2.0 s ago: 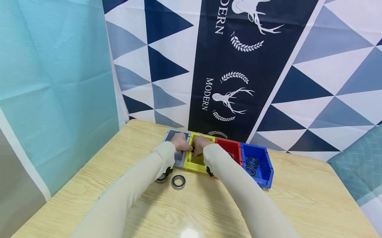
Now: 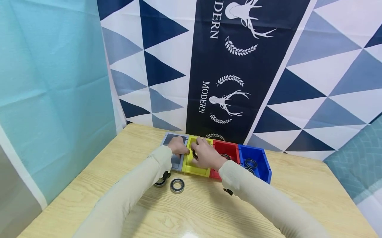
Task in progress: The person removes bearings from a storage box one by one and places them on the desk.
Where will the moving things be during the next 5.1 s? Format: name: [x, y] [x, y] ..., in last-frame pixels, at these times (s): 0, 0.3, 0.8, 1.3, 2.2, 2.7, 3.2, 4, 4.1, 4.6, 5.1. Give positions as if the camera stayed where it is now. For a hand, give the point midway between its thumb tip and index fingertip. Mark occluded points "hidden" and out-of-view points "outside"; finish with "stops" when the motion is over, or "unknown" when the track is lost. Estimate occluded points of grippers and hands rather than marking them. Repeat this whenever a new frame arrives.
black and silver ball bearing: [195, 153] [195, 167] [194, 186] [192, 189] stops
left hand: [192, 152] [191, 152] [191, 152] [191, 151] [191, 152] [206, 145] [222, 157] stops
right hand: [198, 155] [198, 168] [197, 187] [195, 191] [214, 200] [228, 172] [226, 167] [223, 167] stops

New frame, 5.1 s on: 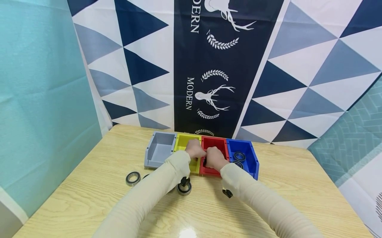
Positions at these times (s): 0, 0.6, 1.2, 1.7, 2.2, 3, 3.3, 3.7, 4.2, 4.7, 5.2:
black and silver ball bearing: [205, 162] [209, 158] [213, 159] [214, 169] [211, 179] [203, 189] stops
right hand: [212, 162] [214, 162] [216, 160] [214, 170] [212, 179] [204, 192] [203, 192] [202, 192] [217, 190] [225, 166] [219, 152]

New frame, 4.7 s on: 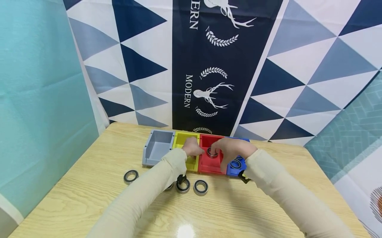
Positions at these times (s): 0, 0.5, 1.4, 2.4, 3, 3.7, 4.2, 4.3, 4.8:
black and silver ball bearing: [213, 153] [213, 153] [214, 155] hidden [208, 151] [212, 153] [215, 157] [215, 161] [218, 174]
right hand: [223, 164] [218, 150] [214, 156] [212, 154] [211, 150] [213, 154] [216, 159] [216, 163] [220, 176]

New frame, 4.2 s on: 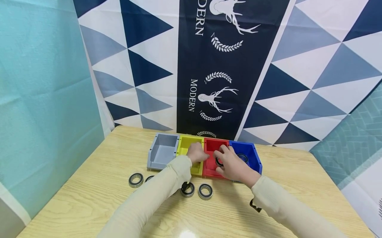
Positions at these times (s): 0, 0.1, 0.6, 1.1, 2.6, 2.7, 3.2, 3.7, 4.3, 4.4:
black and silver ball bearing: [220, 161] [220, 165] [223, 178] [222, 189] [222, 194] stops
left hand: [213, 156] [213, 156] [213, 156] [212, 157] [213, 156] [213, 157] [214, 153] [232, 146] [239, 160] [239, 160]
right hand: [220, 163] [221, 166] [225, 180] [224, 191] [232, 191] [239, 186] [246, 166] stops

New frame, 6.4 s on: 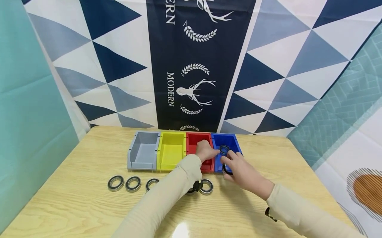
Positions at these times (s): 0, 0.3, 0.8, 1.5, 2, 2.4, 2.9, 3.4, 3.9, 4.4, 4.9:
black and silver ball bearing: [228, 169] [228, 174] [226, 183] [222, 187] stops
right hand: [228, 168] [227, 174] [226, 183] [222, 188] [221, 188] [233, 165] [230, 152] [228, 152] [225, 154] stops

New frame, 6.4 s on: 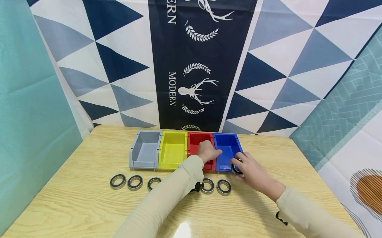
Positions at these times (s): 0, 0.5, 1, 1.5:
black and silver ball bearing: [237, 168] [240, 185] stops
left hand: [224, 152] [224, 152] [221, 149] [196, 149]
right hand: [238, 170] [241, 186] stops

